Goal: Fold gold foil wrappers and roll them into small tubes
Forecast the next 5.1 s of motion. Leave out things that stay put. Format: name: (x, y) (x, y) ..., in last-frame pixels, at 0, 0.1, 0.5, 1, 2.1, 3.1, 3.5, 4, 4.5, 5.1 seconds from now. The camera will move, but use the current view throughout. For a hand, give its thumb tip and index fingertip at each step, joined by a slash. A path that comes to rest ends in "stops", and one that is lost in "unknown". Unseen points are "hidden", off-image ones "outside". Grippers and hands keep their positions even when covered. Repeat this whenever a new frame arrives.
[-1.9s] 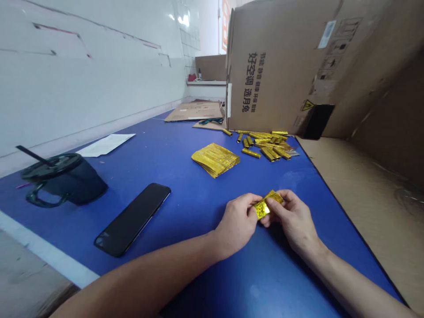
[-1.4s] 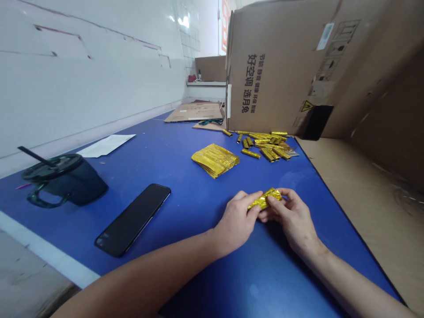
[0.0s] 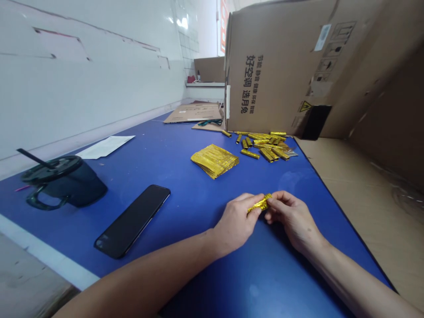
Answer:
gold foil tube: (260, 204) (261, 204) (257, 206) (256, 200) (258, 201) (257, 203) (257, 205) (254, 197) (255, 202) (264, 195)
left hand: (260, 207)/(270, 197) (261, 208)/(271, 197) (263, 211)/(267, 199) (261, 200)/(261, 198) (256, 193)/(254, 196) (255, 197)/(255, 198) (257, 200)/(257, 202) (246, 191)/(246, 193) (248, 193)/(248, 195) (261, 194)/(251, 178)
right hand: (266, 198)/(270, 201) (267, 198)/(269, 193) (267, 198)/(267, 202) (267, 199)/(264, 194) (268, 198)/(266, 195) (267, 197)/(264, 197) (264, 200)/(259, 202) (278, 189)/(274, 194) (265, 202)/(264, 197) (274, 199)/(268, 197)

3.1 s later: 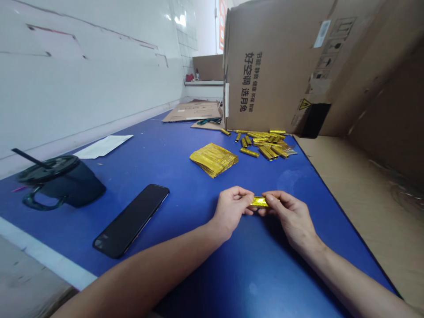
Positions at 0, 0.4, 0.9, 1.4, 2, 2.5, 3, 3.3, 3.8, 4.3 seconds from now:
gold foil tube: (256, 201) (256, 204) (253, 195) (254, 201) (262, 193) (265, 208) (258, 210) (253, 211) (256, 205) (253, 195)
left hand: (254, 195)/(254, 197) (256, 199)/(255, 200) (245, 190)/(245, 192) (247, 192)/(246, 194) (260, 193)/(250, 176) (269, 213)/(277, 200) (273, 220)/(262, 221) (258, 196)/(262, 220) (261, 201)/(256, 204) (257, 200)/(256, 193)
right hand: (266, 196)/(263, 196) (262, 198)/(258, 200) (277, 188)/(273, 192) (264, 200)/(263, 196) (272, 197)/(267, 195) (266, 201)/(261, 205) (263, 205)/(261, 205) (264, 202)/(261, 208) (265, 199)/(262, 198) (266, 199)/(262, 190)

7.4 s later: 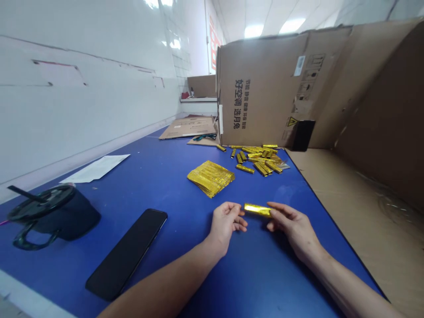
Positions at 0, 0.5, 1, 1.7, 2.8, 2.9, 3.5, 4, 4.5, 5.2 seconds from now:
gold foil tube: (258, 210) (275, 167) hidden hidden hidden hidden hidden hidden hidden hidden
gold foil sheet with tan paper back: (211, 176) (211, 176) (211, 176) (208, 176) (244, 172) (257, 190) (273, 235) (271, 231) (268, 235) (266, 237)
left hand: (243, 205)/(241, 210) (245, 207)/(243, 212) (244, 207)/(244, 213) (236, 205)/(234, 212) (241, 207)/(240, 212) (243, 212)/(244, 215) (266, 248)/(280, 238) (269, 256)/(274, 236) (274, 242)/(269, 223) (266, 241)/(256, 208)
right hand: (270, 210)/(267, 205) (287, 169)/(285, 169) unknown

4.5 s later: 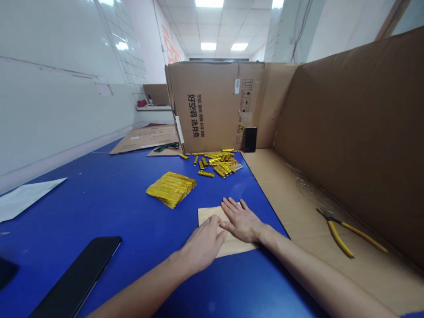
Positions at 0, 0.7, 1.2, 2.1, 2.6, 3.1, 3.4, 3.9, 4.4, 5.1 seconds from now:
left hand: (227, 235)/(225, 220) (223, 236)/(216, 210) (220, 235)/(219, 212) (226, 247)/(218, 216) (219, 247)/(218, 220) (224, 247)/(212, 216) (259, 244)/(241, 208) (225, 242)/(215, 213) (223, 242)/(215, 213) (235, 246)/(223, 216)
right hand: (223, 224)/(222, 205) (225, 226)/(228, 201) (198, 235)/(200, 209) (222, 226)/(222, 205) (196, 251)/(197, 220) unknown

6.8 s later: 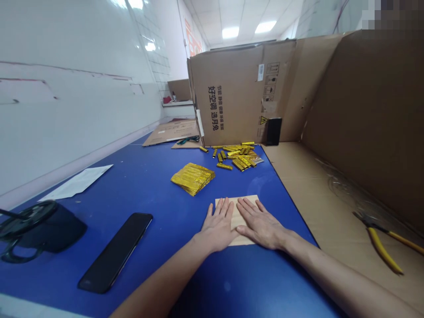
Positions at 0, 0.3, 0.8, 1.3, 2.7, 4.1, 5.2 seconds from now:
gold foil sheet with tan paper back: (240, 220) (241, 219) (239, 219) (242, 217) (236, 210) (245, 221) (243, 222)
left hand: (241, 229)/(231, 203) (235, 224)/(226, 202) (248, 226)/(237, 200) (242, 229)/(234, 201) (241, 224)/(241, 224) (271, 291)/(255, 240) (250, 236)/(240, 203)

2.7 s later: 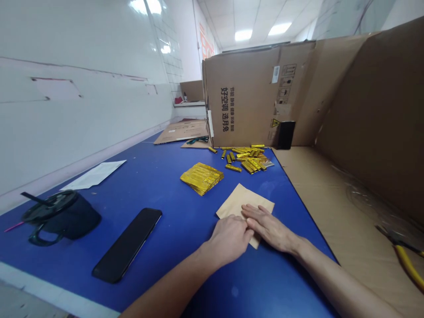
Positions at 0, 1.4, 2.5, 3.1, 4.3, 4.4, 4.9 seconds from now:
gold foil sheet with tan paper back: (246, 213) (255, 225) (253, 226) (254, 224) (250, 226) stops
left hand: (251, 228)/(250, 228) (282, 302)/(265, 245) (260, 241)/(249, 206) unknown
right hand: (247, 222)/(241, 211) (259, 204)/(263, 187) (254, 231)/(252, 205) (225, 235)/(225, 210) (253, 223)/(253, 203) (252, 224)/(253, 203) (252, 270)/(259, 231)

